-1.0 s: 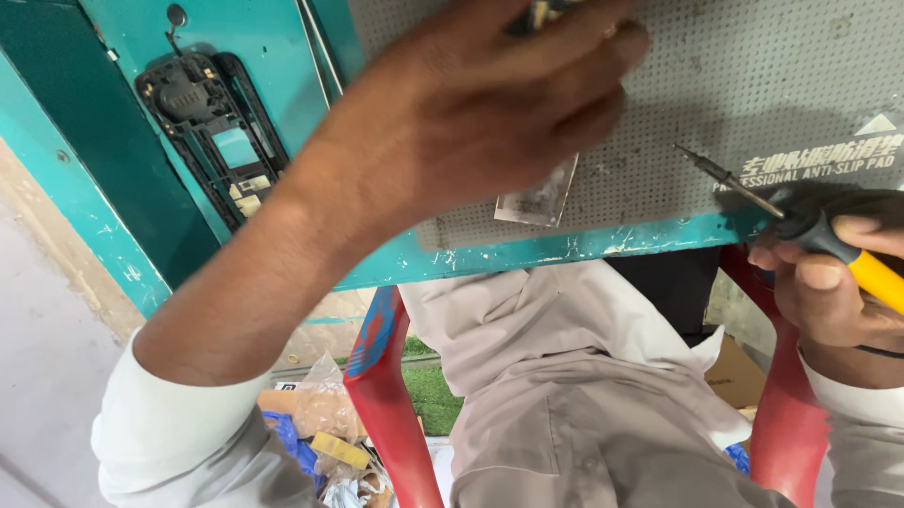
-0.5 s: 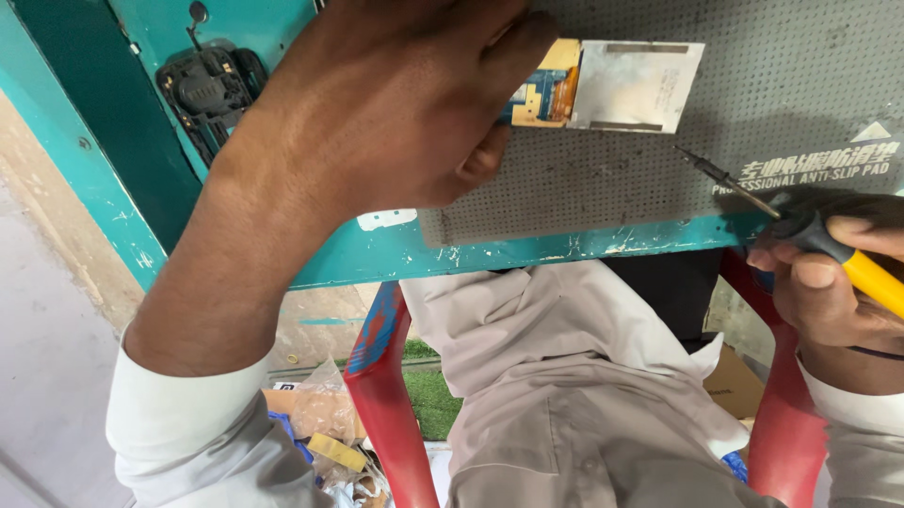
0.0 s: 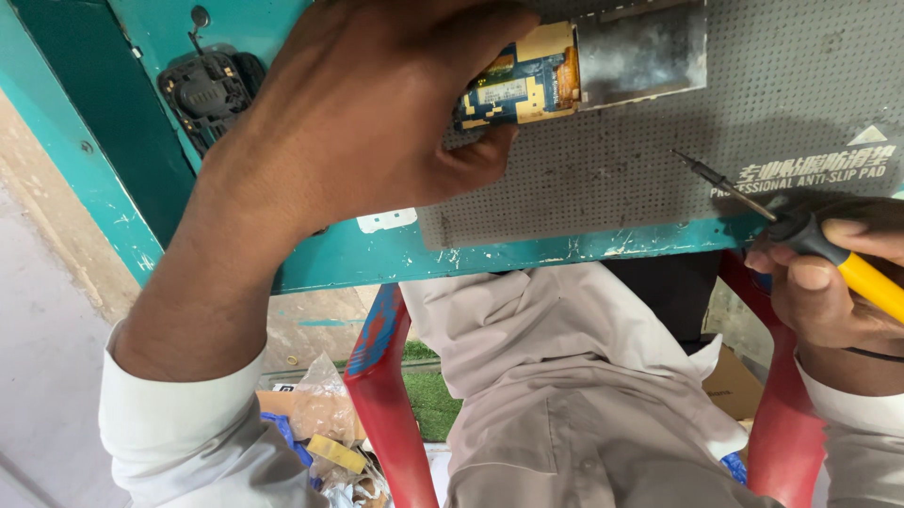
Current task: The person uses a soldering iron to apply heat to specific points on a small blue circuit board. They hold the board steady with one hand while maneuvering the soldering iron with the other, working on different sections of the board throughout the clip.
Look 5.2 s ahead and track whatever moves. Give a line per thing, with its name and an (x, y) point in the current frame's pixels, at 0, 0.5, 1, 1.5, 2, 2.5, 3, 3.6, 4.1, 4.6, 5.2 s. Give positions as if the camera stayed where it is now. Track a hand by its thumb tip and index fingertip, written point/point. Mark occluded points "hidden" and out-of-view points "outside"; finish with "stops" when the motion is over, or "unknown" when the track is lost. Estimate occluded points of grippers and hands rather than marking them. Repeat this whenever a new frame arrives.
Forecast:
blue circuit board with attached display: (551, 73) (590, 98) (583, 94) (567, 102) stops
yellow-handled soldering iron: (802, 234) (804, 238) (806, 241) (714, 231) (693, 223) stops
left hand: (483, 124)/(518, 26) (547, 158)/(550, 56) (547, 153)/(548, 72) (549, 140)/(546, 105) (548, 131)/(552, 99) (552, 143)/(551, 97) stops
right hand: (812, 273)/(828, 232) (811, 271)/(794, 254) (802, 268)/(792, 250) (705, 251)/(730, 212) (682, 247)/(700, 200) (672, 241)/(695, 198) (673, 239)/(696, 200) (678, 240)/(694, 197) (679, 246)/(698, 200) (680, 242)/(703, 203) (686, 248)/(698, 202)

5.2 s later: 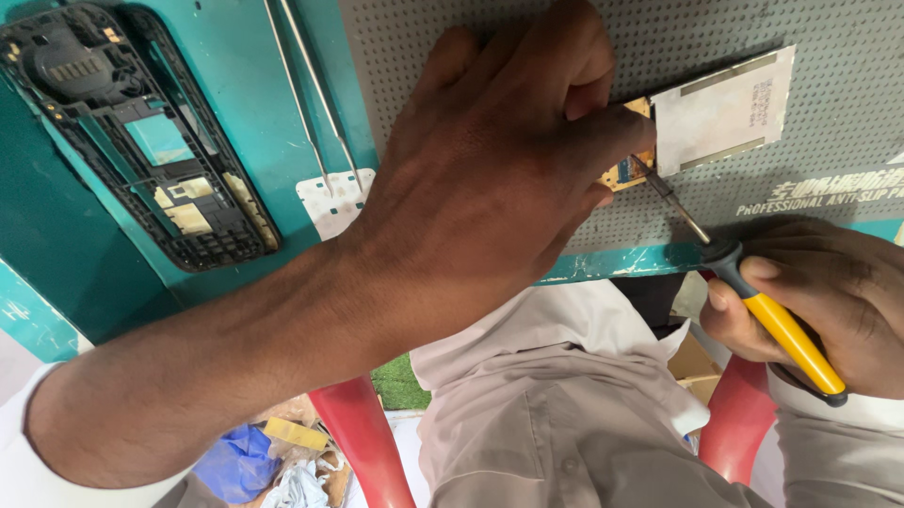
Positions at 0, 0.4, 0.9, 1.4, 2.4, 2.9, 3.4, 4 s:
blue circuit board with attached display: (637, 155) (637, 156) (635, 156) (636, 156) (638, 159) (658, 140) (637, 117) (680, 129)
yellow-handled soldering iron: (729, 267) (729, 270) (730, 270) (730, 271) (763, 288) (875, 286) (864, 279) (847, 282)
left hand: (611, 202)/(627, 160) (609, 197)/(622, 164) (610, 198)/(633, 158) (609, 199)/(631, 159) (588, 182)/(609, 169) (549, 177)/(569, 137) (552, 180)/(534, 159) (569, 176)/(613, 134)
right hand: (712, 287)/(750, 257) (709, 286)/(749, 256) (714, 286)/(749, 255) (710, 288)/(751, 258) (747, 300)/(770, 282) (876, 340)/(823, 299) (871, 329)/(820, 297) (847, 330)/(831, 291)

